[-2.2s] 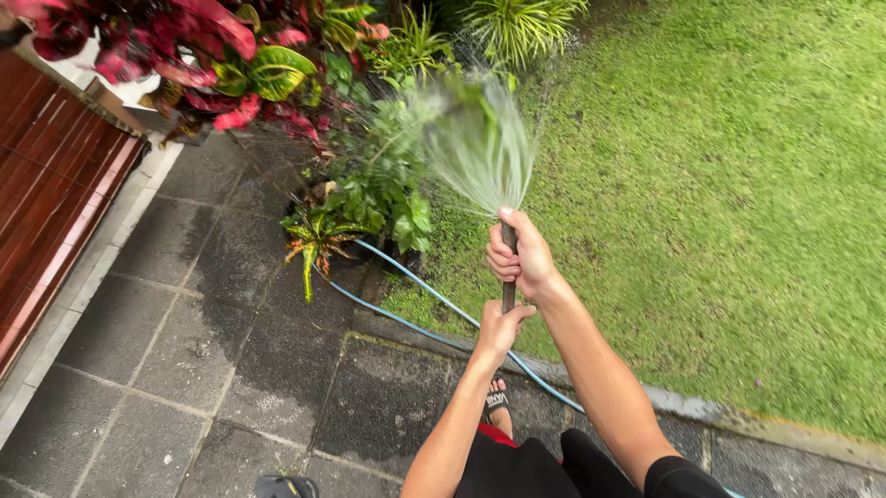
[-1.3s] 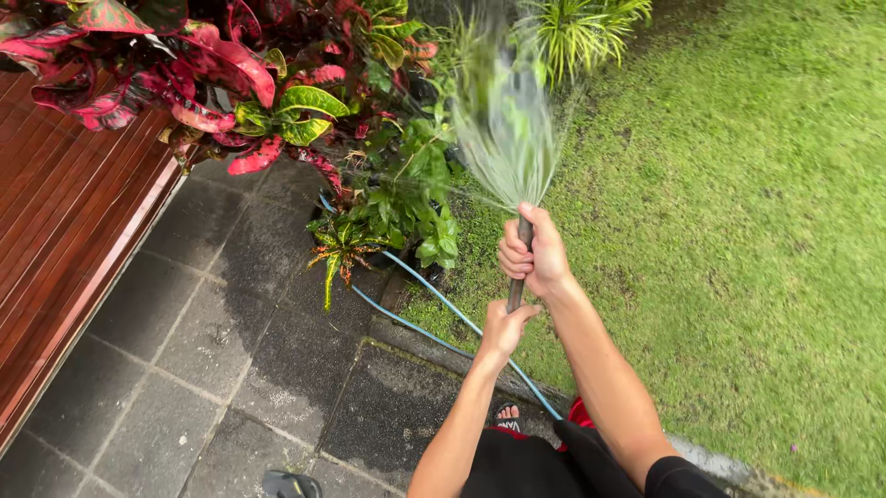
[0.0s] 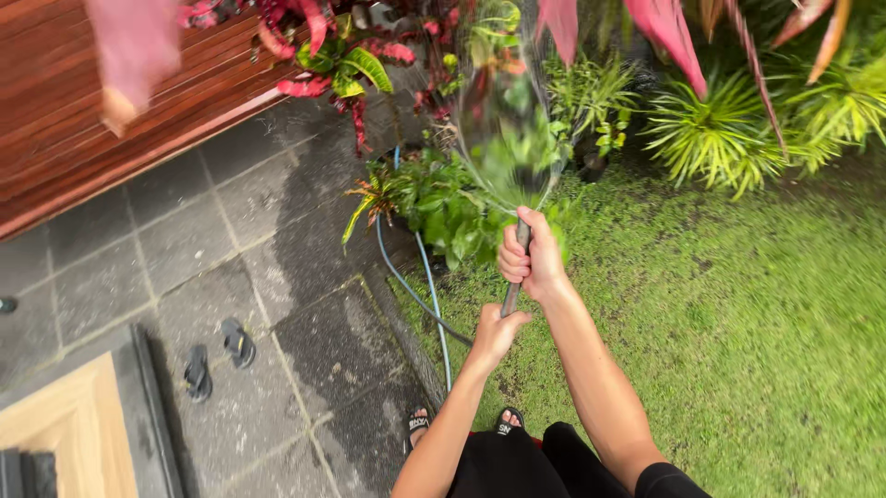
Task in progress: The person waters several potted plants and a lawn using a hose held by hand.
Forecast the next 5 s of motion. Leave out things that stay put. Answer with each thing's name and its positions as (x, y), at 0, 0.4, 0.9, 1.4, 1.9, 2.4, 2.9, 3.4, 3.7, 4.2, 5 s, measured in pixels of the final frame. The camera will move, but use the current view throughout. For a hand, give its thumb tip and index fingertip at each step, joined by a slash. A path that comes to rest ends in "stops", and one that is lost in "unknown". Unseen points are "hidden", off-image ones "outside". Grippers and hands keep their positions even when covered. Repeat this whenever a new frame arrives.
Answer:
blue and grey garden hose: (512, 293) (493, 320) (489, 358) (508, 390) (555, 435) (596, 474) (630, 458) (678, 454) (699, 459) (728, 472) outside
left hand: (527, 315)/(507, 329) (512, 338)/(496, 355) (509, 370)/(496, 388) (527, 407)/(516, 426) (573, 451)/(567, 473) (615, 490)/outside (645, 475)/(639, 497) (692, 470)/(687, 494) (714, 476)/outside (743, 487)/outside outside
right hand: (525, 206)/(528, 252) (496, 235)/(503, 282) (489, 274)/(499, 319) (506, 302)/(519, 343) (545, 344)/(563, 383) (586, 381)/(604, 422) (622, 368)/(643, 410) (668, 360)/(690, 401) (689, 364)/(713, 407) (713, 376)/(741, 420) (695, 473)/outside

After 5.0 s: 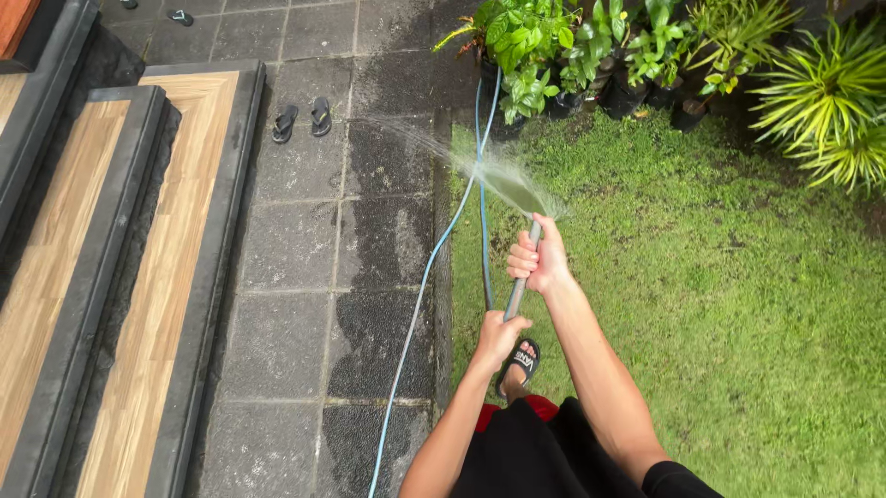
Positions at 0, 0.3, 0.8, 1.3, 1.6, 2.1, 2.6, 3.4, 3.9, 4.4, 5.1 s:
blue and grey garden hose: (516, 295) (514, 307) (539, 318) (571, 330) (595, 321) (648, 315) (695, 321) (753, 333) (738, 264) (692, 184) (652, 129)
left hand: (527, 320)/(516, 332) (525, 335)/(525, 343) (543, 348)/(529, 357) (573, 360)/(556, 365) (597, 352)/(580, 357) (648, 345)/(630, 350) (688, 351)/(668, 356) (738, 365)/(716, 367) (728, 298)/(708, 300) (688, 219)/(672, 220) (655, 161)/(643, 164)
right hand: (539, 211)/(539, 248) (539, 226)/(539, 263) (580, 243)/(572, 280) (619, 255)/(607, 293) (642, 243)/(632, 281) (696, 231)/(688, 272) (766, 245)/(751, 284) (844, 267)/(821, 305) (817, 188)/(798, 226) (748, 100)/(738, 137) (678, 41)/(680, 74)

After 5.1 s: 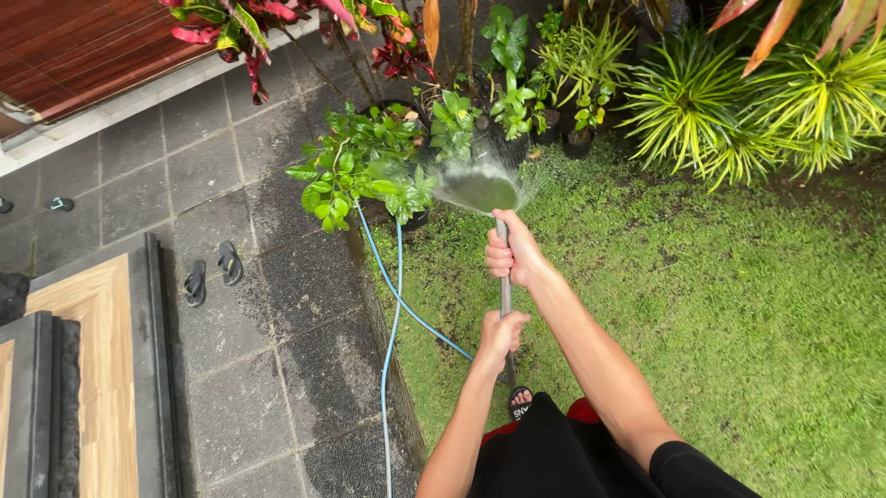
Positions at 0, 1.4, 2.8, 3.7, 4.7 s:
blue and grey garden hose: (505, 295) (652, 242) (625, 201) (596, 195) (594, 182)
left hand: (525, 316)/(513, 325) (661, 269)/(648, 278) (634, 231)/(622, 237) (605, 224)/(591, 229) (602, 214)/(588, 217)
right hand: (498, 210)/(509, 243) (668, 155)/(676, 190) (639, 122)/(645, 152) (618, 124)/(619, 152) (625, 103)/(622, 133)

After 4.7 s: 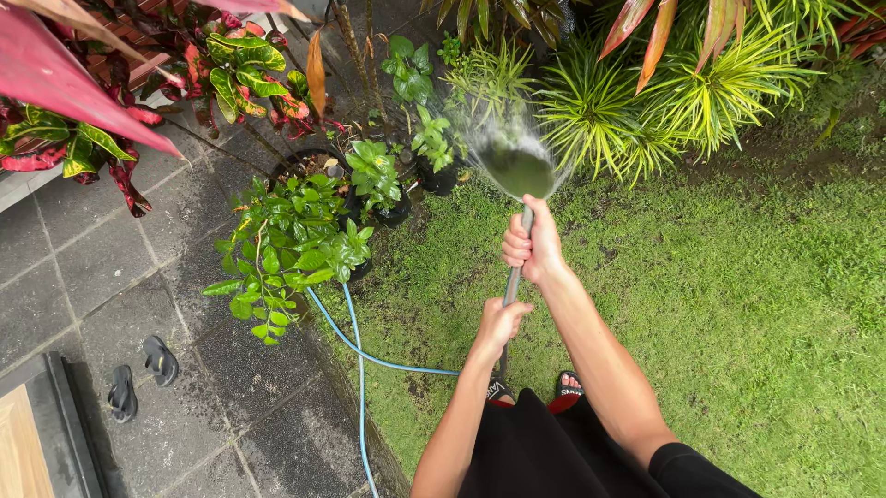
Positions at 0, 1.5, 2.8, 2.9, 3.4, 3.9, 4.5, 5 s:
blue and grey garden hose: (512, 284) (505, 294) (519, 295) (528, 290) (577, 260) (586, 256) (606, 242) (628, 215)
left hand: (530, 307)/(515, 314) (524, 316)/(512, 325) (538, 318)/(523, 327) (547, 313)/(531, 323) (590, 283)/(581, 296) (605, 275)/(595, 288) (619, 262)/(610, 276) (637, 239)/(629, 253)
right hand: (530, 196)/(531, 235) (505, 209)/(514, 244) (518, 211)/(528, 245) (527, 205)/(537, 240) (593, 170)/(597, 208) (573, 168)/(593, 203) (604, 150)/(620, 187) (638, 118)/(649, 157)

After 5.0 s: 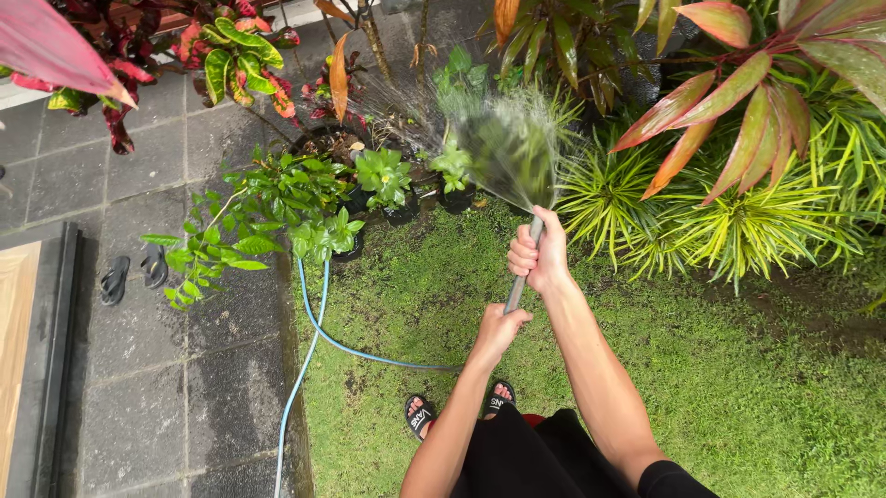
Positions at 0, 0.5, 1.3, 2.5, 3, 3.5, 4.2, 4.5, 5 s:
blue and grey garden hose: (515, 292) (480, 294) (386, 289) (379, 283) (413, 286) (425, 300) (387, 316) (351, 333) (309, 360)
left hand: (528, 316)/(514, 327) (500, 315)/(488, 325) (421, 303)/(406, 318) (410, 300)/(395, 313) (433, 309)/(419, 319) (443, 322)/(427, 331) (414, 334)/(399, 347) (384, 346)/(369, 361) (345, 368)/(331, 383)
right hand: (540, 206)/(539, 246) (474, 211)/(484, 246) (367, 201)/(378, 244) (364, 193)/(373, 235) (424, 202)/(423, 240) (445, 218)/(440, 255) (377, 231)/(385, 271) (327, 250)/(340, 287) (270, 281)/(288, 314)

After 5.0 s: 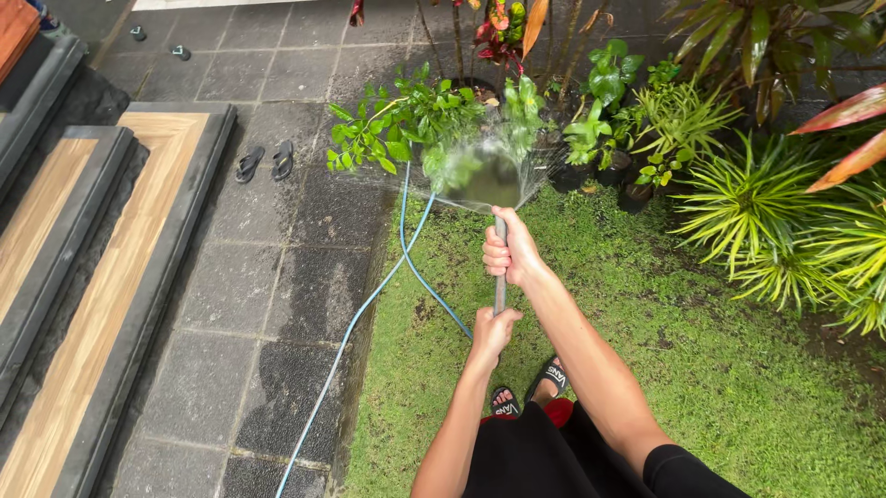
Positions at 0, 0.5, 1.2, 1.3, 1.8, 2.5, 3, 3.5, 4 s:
blue and grey garden hose: (500, 293) (511, 293) (584, 294) (595, 294) (657, 304) (728, 323) (734, 333) (737, 337) (694, 331)
left hand: (518, 314)/(504, 323) (526, 316)/(514, 325) (589, 321)/(575, 327) (599, 321)/(584, 328) (655, 332)/(639, 339) (721, 351)/(702, 357) (726, 361)/(709, 367) (729, 365)/(714, 372) (694, 358)/(680, 367)
right hand: (498, 206)/(508, 242) (523, 211)/(526, 244) (628, 217)/(619, 252) (641, 217)/(631, 252) (704, 227)/(697, 261) (805, 250)/(788, 285) (806, 261)/(794, 296) (809, 263)/(797, 299) (740, 251)/(736, 288)

